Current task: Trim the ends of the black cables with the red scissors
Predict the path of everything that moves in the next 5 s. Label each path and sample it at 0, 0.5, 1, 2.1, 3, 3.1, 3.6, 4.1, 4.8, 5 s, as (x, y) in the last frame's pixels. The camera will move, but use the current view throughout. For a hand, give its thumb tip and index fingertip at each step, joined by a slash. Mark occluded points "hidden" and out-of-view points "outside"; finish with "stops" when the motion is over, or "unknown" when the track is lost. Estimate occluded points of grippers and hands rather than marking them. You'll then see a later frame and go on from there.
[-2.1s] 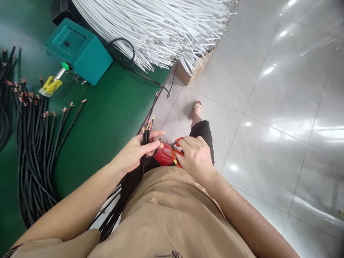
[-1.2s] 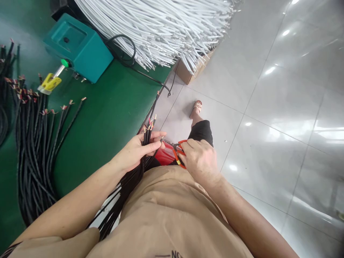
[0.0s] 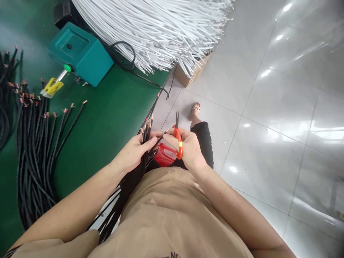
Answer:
red-handled scissors: (177, 133) (180, 132) (185, 130) (173, 142) (175, 147) (175, 147) (176, 143) (172, 137) (172, 132) (180, 132)
left hand: (159, 138)/(163, 134) (160, 141)/(161, 130) (160, 139)/(162, 133) (159, 140)/(162, 130) (162, 145)/(163, 135) (162, 145)/(163, 134) (159, 140)/(162, 133) (163, 143)/(164, 130) (165, 148)/(164, 148) (162, 146)/(161, 146)
right hand: (165, 135)/(165, 135) (167, 135)/(165, 135) (174, 131)/(172, 132) (168, 144)/(172, 149) (179, 147)/(182, 151) (176, 145)/(182, 151) (171, 143)/(178, 147) (163, 137)/(165, 143) (160, 136)/(159, 140) (166, 133)/(166, 141)

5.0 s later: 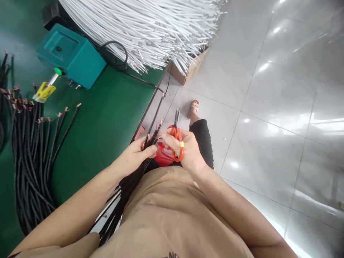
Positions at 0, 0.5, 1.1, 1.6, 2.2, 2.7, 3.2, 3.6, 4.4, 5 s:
red-handled scissors: (176, 131) (175, 132) (173, 140) (174, 135) (175, 140) (176, 146) (177, 145) (178, 145) (175, 139) (174, 140)
left hand: (158, 146)/(158, 146) (157, 145)/(157, 133) (157, 145)/(158, 133) (157, 146)/(157, 135) (157, 144)/(157, 136) (158, 145)/(158, 135) (159, 147)/(160, 136) (160, 147)/(160, 137) (156, 142)/(159, 131) (156, 142)/(160, 133)
right hand: (161, 133)/(162, 141) (162, 135)/(164, 142) (161, 142)/(163, 145) (163, 137)/(161, 140) (166, 141)/(169, 147) (179, 145)/(180, 148) (182, 142)/(184, 146) (186, 141)/(188, 148) (166, 140)/(175, 147) (166, 140)/(172, 147)

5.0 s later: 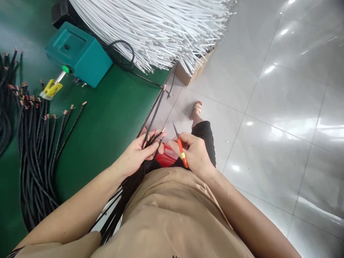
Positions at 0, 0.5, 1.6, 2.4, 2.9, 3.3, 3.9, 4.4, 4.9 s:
red-handled scissors: (179, 141) (176, 150) (178, 154) (182, 152) (184, 150) (190, 125) (178, 128) (177, 135) (177, 135)
left hand: (160, 143)/(165, 134) (161, 144)/(166, 135) (163, 148)/(168, 141) (164, 148)/(167, 149) (162, 146)/(166, 134) (160, 143)/(169, 137) (161, 142)/(162, 132) stops
right hand: (171, 141)/(176, 149) (180, 148)/(182, 152) (178, 153)/(184, 160) (175, 153)/(189, 162) (184, 150)/(192, 158) (177, 124)/(174, 130) (166, 130)/(168, 139) (164, 136)/(165, 145) (165, 137)/(163, 140)

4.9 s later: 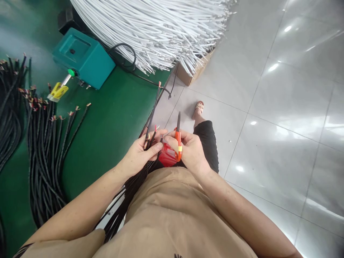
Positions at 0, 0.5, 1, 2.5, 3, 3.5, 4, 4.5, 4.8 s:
red-handled scissors: (178, 135) (175, 137) (175, 137) (178, 141) (175, 148) (175, 147) (180, 142) (179, 144) (177, 146)
right hand: (166, 137)/(165, 139) (168, 137)/(171, 144) (168, 139)/(173, 144) (169, 138)/(176, 146) (179, 151)/(178, 151) (178, 149)/(180, 153) (176, 145)/(183, 150) (180, 146)/(182, 150) (178, 146)/(180, 151)

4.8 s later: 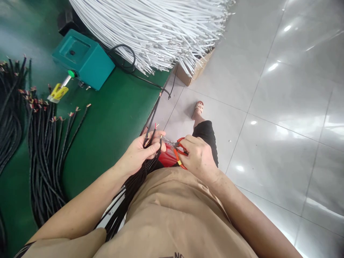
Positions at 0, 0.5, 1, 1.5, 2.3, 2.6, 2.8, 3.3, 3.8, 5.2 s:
red-handled scissors: (177, 146) (176, 147) (176, 145) (177, 145) (179, 131) (177, 132) (175, 135) (179, 134) (163, 134) (177, 135)
left hand: (162, 143)/(165, 135) (162, 144)/(167, 137) (161, 141)/(165, 133) (161, 141)/(167, 134) (159, 140)/(166, 142) (159, 138)/(164, 136) (158, 137)/(162, 132) (156, 134)/(162, 129) (162, 150)/(160, 123) (161, 140)/(163, 131)
right hand: (177, 147)/(180, 151) (178, 144)/(181, 151) (180, 142)/(182, 149) (177, 141)/(183, 150) (168, 133)/(168, 133) (165, 136)/(166, 138) (164, 139)/(164, 139) (170, 135)/(170, 137) (154, 137)/(153, 140) (166, 136)/(167, 139)

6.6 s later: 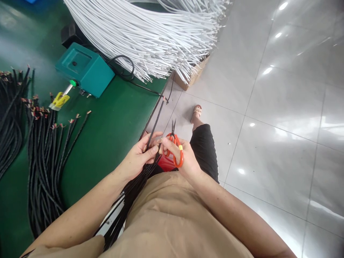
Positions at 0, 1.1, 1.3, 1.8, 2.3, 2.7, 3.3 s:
red-handled scissors: (173, 140) (174, 139) (182, 136) (147, 151) (175, 137) (176, 135) (173, 138)
left hand: (160, 147)/(162, 133) (161, 148)/(163, 134) (157, 142)/(160, 132) (133, 129)/(157, 129) (160, 146)/(157, 142) (161, 147)/(156, 144) (159, 145)/(159, 135)
right hand: (161, 141)/(162, 148) (160, 142)/(162, 150) (169, 134)/(167, 135) (144, 155)/(152, 160) (162, 139)/(165, 142) (162, 136)/(163, 139) (160, 140)/(158, 143)

